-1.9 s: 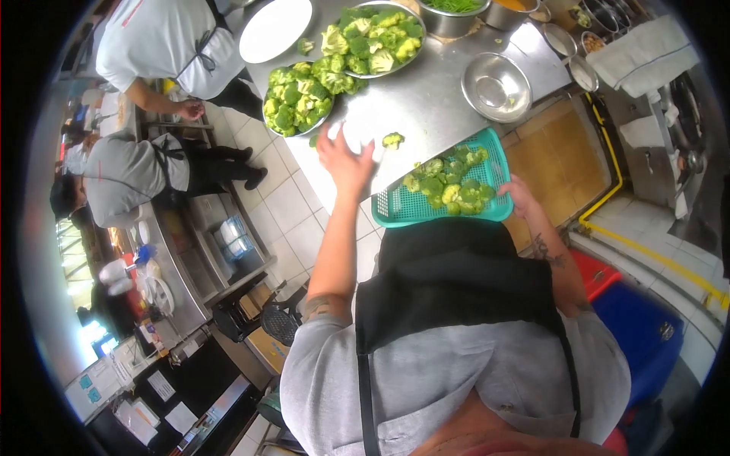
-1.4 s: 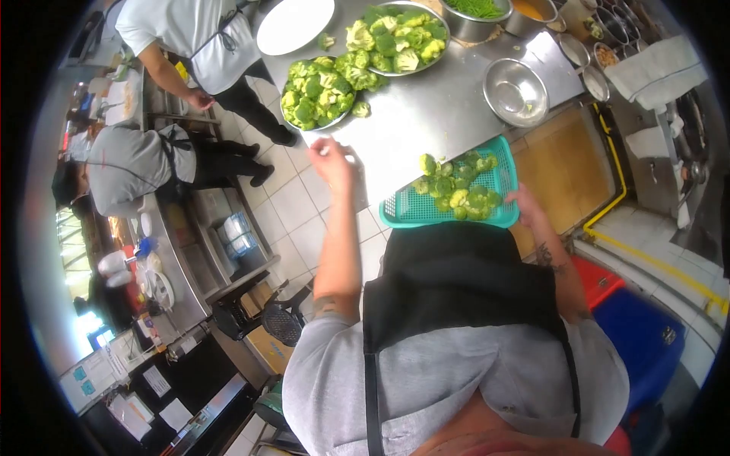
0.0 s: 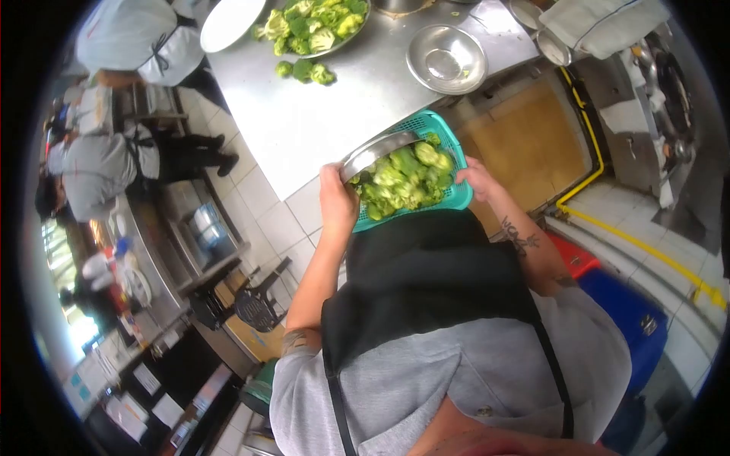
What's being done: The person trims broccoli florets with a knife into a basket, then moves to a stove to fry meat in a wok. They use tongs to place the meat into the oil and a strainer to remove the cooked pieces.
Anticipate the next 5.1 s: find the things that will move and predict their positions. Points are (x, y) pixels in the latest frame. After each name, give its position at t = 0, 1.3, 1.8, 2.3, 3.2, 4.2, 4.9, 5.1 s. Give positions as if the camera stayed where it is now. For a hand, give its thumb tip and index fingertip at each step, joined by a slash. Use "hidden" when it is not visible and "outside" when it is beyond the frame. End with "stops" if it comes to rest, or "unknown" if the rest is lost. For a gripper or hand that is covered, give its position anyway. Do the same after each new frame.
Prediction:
teal plastic basket: (407, 171) (409, 169) (394, 167) (393, 164) (344, 131) (337, 110) stops
shallow steel bowl: (379, 154) (235, 122) (226, 77) stops
large steel colander: (322, 23) (322, 23) (322, 23) (322, 23) (322, 23) (290, 15) (304, 60) (303, 73)
handful of broccoli florets: (305, 72) (305, 72) (331, 69) (314, 93) (315, 130) hidden hidden hidden
small pile of broccoli florets: (399, 177) (407, 169) (389, 167) (390, 162) (336, 125) (327, 114) hidden hidden
large pile of broccoli florets: (316, 23) (316, 23) (316, 23) (316, 23) (316, 23) (278, 16) (281, 110) (284, 129)
left hand: (342, 185)/(341, 165) (235, 147)/(233, 143) (329, 71)/(285, 57) (305, 89)/(302, 85) (304, 150)/(297, 131) (225, 37)/(220, 22) (266, 136)/(242, 109) (261, 134)/(244, 113)
right hand: (457, 178)/(446, 159) (491, 180)/(476, 156) (471, 189)/(461, 163) (468, 190)/(461, 167) (430, 101)/(430, 85) (359, 17)/(350, 10) (376, 50)/(366, 48) (376, 56)/(358, 30)

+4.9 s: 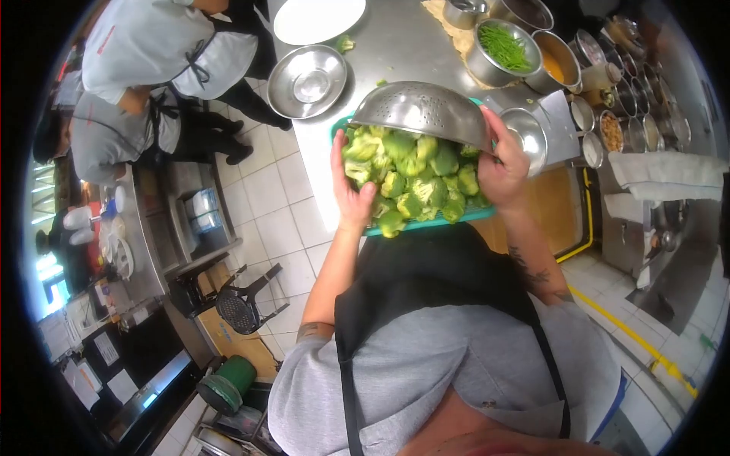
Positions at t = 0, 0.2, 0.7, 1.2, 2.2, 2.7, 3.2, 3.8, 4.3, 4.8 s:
shallow steel bowl: (307, 82) (307, 82) (307, 82) (307, 82) (299, 86) (295, 94) (279, 101) (369, 37) (397, 49) (410, 52)
large steel colander: (422, 116) (422, 132) (422, 123) (459, 63) (313, 68) (294, 89) (278, 96) (372, 26) (402, 33) (396, 40)
broccoli floret: (344, 44) (344, 44) (344, 44) (344, 44) (340, 45) (337, 46) (348, 51) (447, 44) hidden hidden
large pile of broccoli florets: (408, 171) (407, 195) (415, 155) stops
left hand: (376, 184)/(338, 136) (364, 177)/(335, 139) (360, 150)/(349, 124) (336, 144)/(328, 123) (272, 109)/(279, 116) (283, 124)/(268, 116) (265, 133)/(257, 125) (343, 45)/(340, 37) (357, 31)/(355, 39) (299, 54)/(290, 47)
right hand: (493, 141)/(488, 138) (494, 150)/(492, 122) (481, 137)/(483, 137) (502, 93)/(505, 78) (353, 53)/(357, 53) (362, 57)/(342, 50) (356, 74)/(347, 62) (451, 53)/(442, 47) (419, 84)/(417, 49) (448, 40)/(427, 14)

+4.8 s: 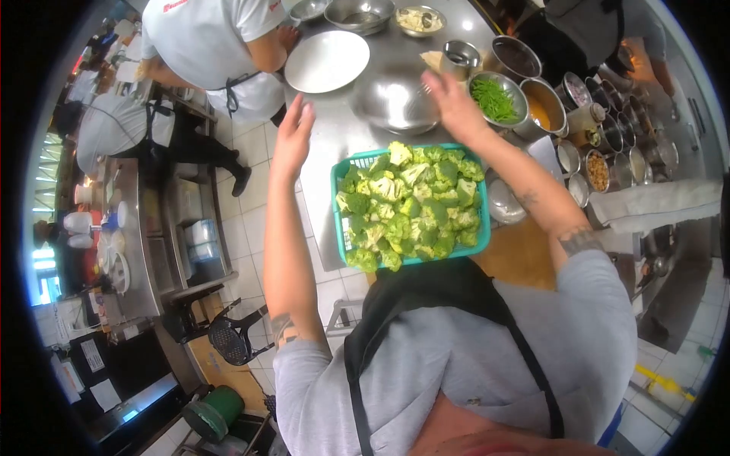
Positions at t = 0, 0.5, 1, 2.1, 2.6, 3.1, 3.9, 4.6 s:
teal plastic basket: (411, 206) (411, 206) (411, 206) (411, 206) (413, 205) (428, 211) (428, 211) hidden
large steel colander: (396, 97) (416, 94) (435, 106) (435, 106) (435, 106) (435, 106) (435, 106) hidden
small steel bowl: (505, 198) (505, 198) (520, 188) (441, 105) (441, 105) (441, 105) (441, 105) hidden
large pile of broccoli florets: (409, 206) (409, 206) (409, 206) (409, 206) (411, 207) (432, 215) (432, 215) hidden
left hand: (310, 108)/(302, 98) (340, 245)/(340, 243) (340, 237)/(340, 244) (321, 236)/(309, 226) (377, 209)/(339, 195) (362, 301)/(349, 290) (504, 302)/(510, 293) (668, 207)/(663, 201)
right hand: (443, 98)/(425, 73) (441, 111)/(442, 107) (532, 206)/(531, 200) (484, 218)/(478, 217) (408, 154)/(406, 138) (378, 261)/(359, 239) (558, 319)/(548, 310) (633, 261)/(629, 258)

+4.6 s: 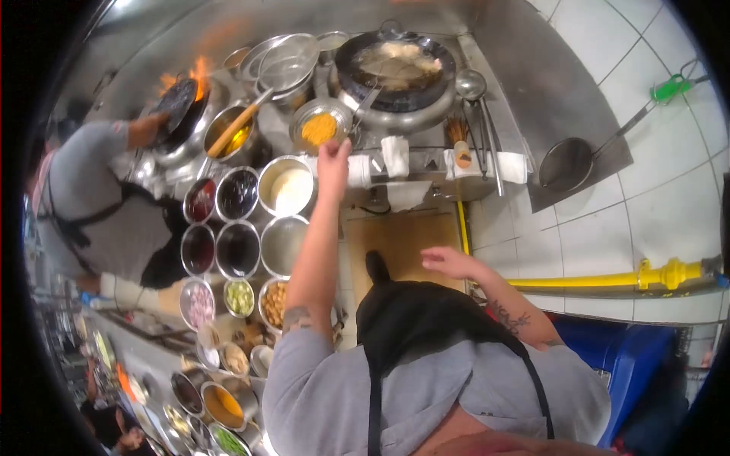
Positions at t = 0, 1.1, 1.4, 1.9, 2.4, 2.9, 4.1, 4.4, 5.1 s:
mesh strainer with metal handle: (388, 74) (394, 67) (386, 61) (394, 44) (441, 43) (423, 50) (391, 47) (405, 45) (387, 61)
fried meat pieces: hidden (382, 69) (378, 68) (380, 67) (380, 67) (380, 67) (380, 67) (380, 67) (361, 60)
left hand: (346, 141)/(339, 142) (366, 214)/(366, 215) (349, 275)/(350, 277) (353, 279)/(354, 279) (357, 282)/(357, 282) (355, 285)/(356, 285) (370, 295)/(369, 296) (376, 299)/(374, 297) (347, 265)/(349, 266)
right hand: (424, 266)/(422, 253) (448, 96)/(443, 98) (449, 102)/(443, 98) (451, 97)/(448, 89) (469, 89)/(468, 83) (461, 98)/(458, 90) (443, 92)/(436, 77) (459, 90)/(453, 80) (451, 93)/(444, 88)

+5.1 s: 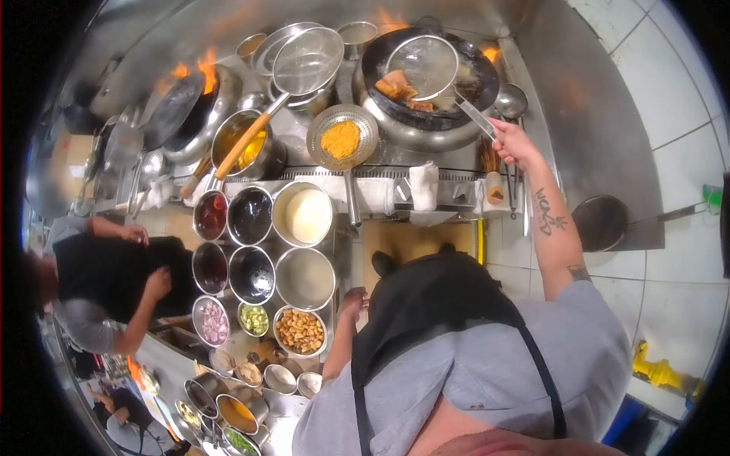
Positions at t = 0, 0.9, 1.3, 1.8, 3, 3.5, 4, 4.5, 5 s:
mesh strainer with metal handle: (422, 68) (463, 65) (475, 47) (498, 41) (518, 28) (463, 70) (456, 70) (475, 59) (472, 52)
fried meat pieces: (397, 87) (456, 87) (456, 87) (456, 87) (456, 87) (456, 87) (430, 80) (420, 83) (420, 83)
left hand: (363, 289)/(364, 288) (369, 291)/(370, 291) (364, 292)/(366, 293) (374, 299)/(368, 294) (367, 291)/(369, 295) (371, 303)/(370, 303) (366, 293)/(366, 295) (363, 291)/(365, 296) (363, 237)/(346, 232)
right hand: (496, 131)/(487, 120) (504, 128)/(498, 119) (510, 124)/(508, 113) (532, 114)/(532, 106) (538, 118)/(536, 106) (516, 126)/(509, 114) (505, 132)/(498, 124) (529, 126)/(524, 117) (530, 118)/(525, 103)

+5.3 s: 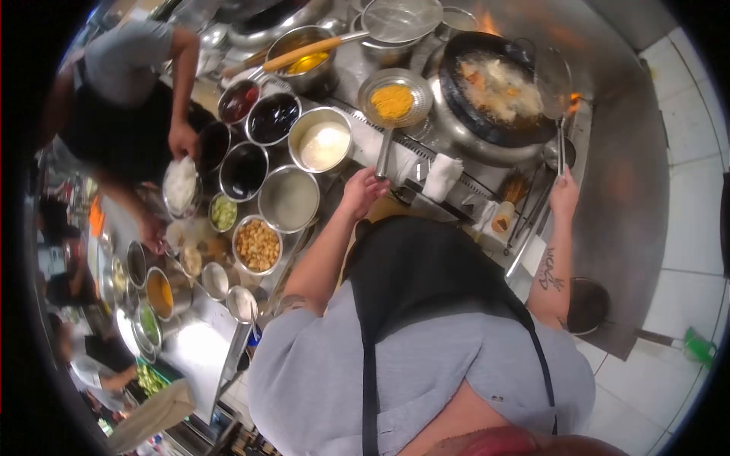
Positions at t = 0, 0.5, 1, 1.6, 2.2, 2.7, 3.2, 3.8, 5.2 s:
mesh strainer with metal handle: (552, 82) (549, 72) (528, 86) (518, 76) (499, 66) (509, 44) (528, 67) (508, 74) (569, 90)
mesh strainer with wooden handle: (401, 17) (401, 17) (402, 16) (396, 18) (425, 87) (425, 92) (422, 95) (418, 91) (391, 19)
fried meat pieces: (493, 87) (493, 87) (490, 81) (490, 77) (478, 75) (437, 93) (425, 104) (422, 103) (399, 29)
left hand: (371, 169)/(379, 169) (390, 158)/(383, 163) (310, 62)/(296, 37) (371, 116)/(369, 106) (412, 195)/(410, 183) (410, 196)/(408, 186) (399, 205)/(401, 193) (397, 203)/(398, 191) (365, 85)/(369, 83)
right hand: (561, 177)/(565, 164) (550, 181)/(554, 169) (538, 191)/(542, 174) (539, 161)/(538, 151) (530, 167)/(530, 152) (546, 181)/(547, 163) (542, 157)/(543, 139) (525, 161)/(522, 148) (561, 167)/(568, 157)

